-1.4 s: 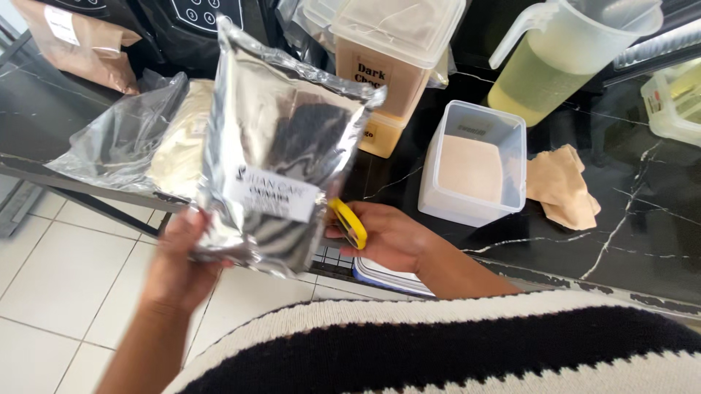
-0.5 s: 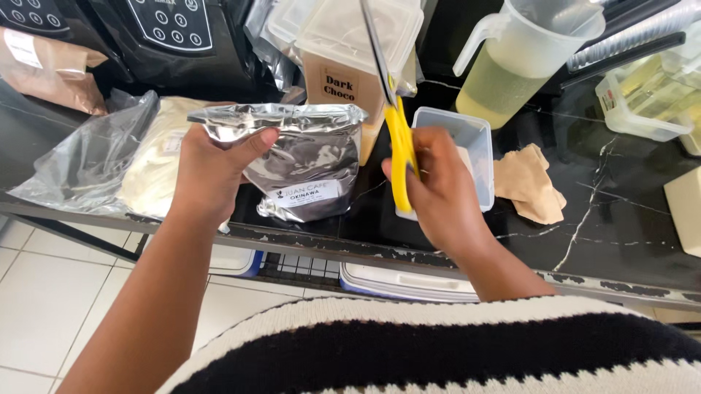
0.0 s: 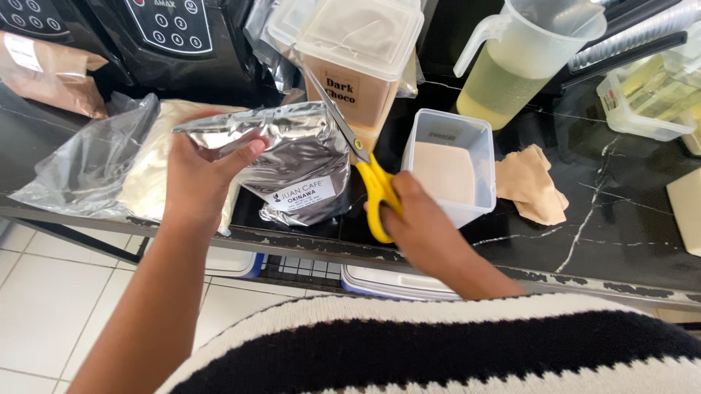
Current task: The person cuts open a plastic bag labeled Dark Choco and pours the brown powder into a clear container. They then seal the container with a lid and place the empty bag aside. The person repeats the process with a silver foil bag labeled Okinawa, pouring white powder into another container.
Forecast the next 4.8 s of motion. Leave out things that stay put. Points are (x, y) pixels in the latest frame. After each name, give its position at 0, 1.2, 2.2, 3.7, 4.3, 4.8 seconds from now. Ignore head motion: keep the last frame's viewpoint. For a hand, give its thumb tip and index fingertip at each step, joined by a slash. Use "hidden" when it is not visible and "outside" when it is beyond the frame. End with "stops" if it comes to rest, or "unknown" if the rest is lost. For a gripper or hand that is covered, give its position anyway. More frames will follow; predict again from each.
silver foil Okinawa bag: (290, 162) (313, 167) (332, 171) (307, 147) (311, 162) (310, 162)
yellow-handled scissors: (363, 156) (401, 166) (452, 150) (424, 135) (403, 131) (387, 124)
left hand: (259, 141)/(231, 112) (310, 112)/(286, 87) (337, 110)/(325, 101) (325, 85)/(323, 83) (340, 99)/(341, 94) (339, 103)/(341, 91)
right hand: (387, 208)/(397, 196) (390, 212)/(391, 210) (434, 201)/(430, 202) (455, 192)/(472, 151) (454, 172)/(467, 148) (437, 162)/(448, 139)

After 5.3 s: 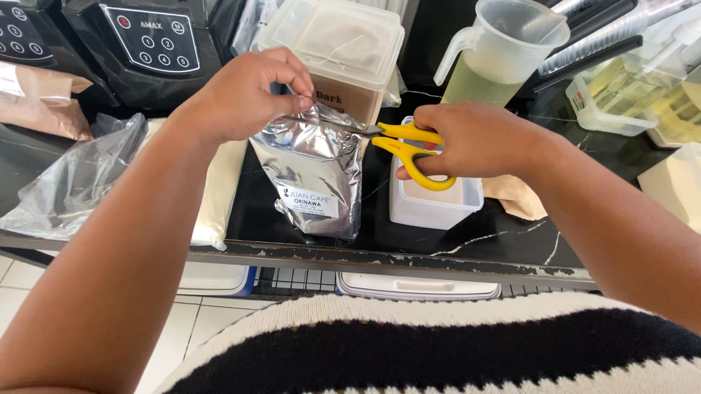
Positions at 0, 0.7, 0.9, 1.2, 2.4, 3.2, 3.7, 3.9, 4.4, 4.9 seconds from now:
silver foil Okinawa bag: (313, 170) (308, 164) (311, 161) (317, 165) (313, 167) (287, 164) (350, 144) (408, 171) (493, 206) (558, 168)
yellow-handled scissors: (372, 132) (352, 122) (349, 118) (347, 118) (391, 180) (352, 201) (412, 202) (453, 203) stops
left hand: (311, 108)/(308, 103) (255, 117)/(264, 102) (257, 114)/(264, 109) (266, 115)/(276, 113) (277, 157)/(283, 144) (217, 101)/(233, 105) (267, 41)/(319, 30) (359, 53)/(398, 49) (507, 102)/(538, 133) (410, 146)/(407, 148)
right hand: (418, 167)/(432, 143) (374, 174)/(411, 144) (376, 171)/(410, 141) (374, 163)/(393, 127) (400, 222)/(393, 230) (362, 234)/(374, 220) (397, 196)/(361, 209) (450, 198)/(379, 205) (537, 233)/(460, 220) (626, 215)/(582, 194)

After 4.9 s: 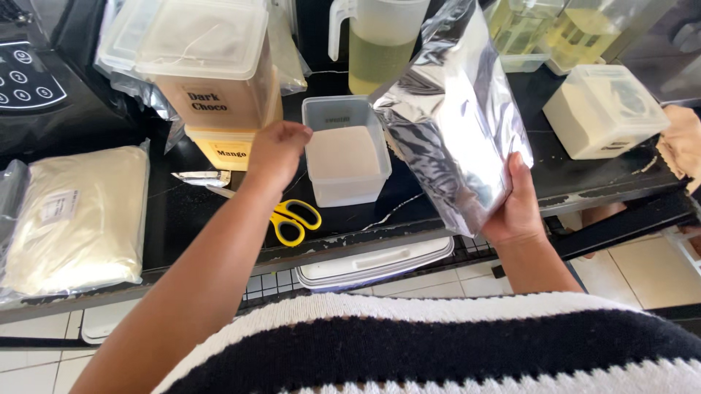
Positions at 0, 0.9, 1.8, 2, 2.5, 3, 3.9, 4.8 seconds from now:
silver foil Okinawa bag: (455, 118) (432, 115) (454, 112) (460, 105) (476, 97) (474, 95) (457, 89) (442, 92)
clear open container of pale powder: (345, 151) (345, 151) (350, 148) (351, 151) (365, 148) (351, 139) (353, 150) (348, 159)
left hand: (308, 128)/(308, 131) (343, 85)/(353, 81) (320, 172)/(318, 151) (313, 147)/(318, 135) (342, 160)/(310, 145) (329, 120)/(287, 114) (320, 167)/(314, 143) (337, 78)/(339, 64)
right hand: (518, 150)/(484, 138) (472, 107)/(508, 92) (504, 98)/(540, 94) (519, 90)/(554, 93) (536, 77)/(573, 77) (536, 77)/(571, 72) (520, 62)/(552, 56) (542, 54)/(542, 62)

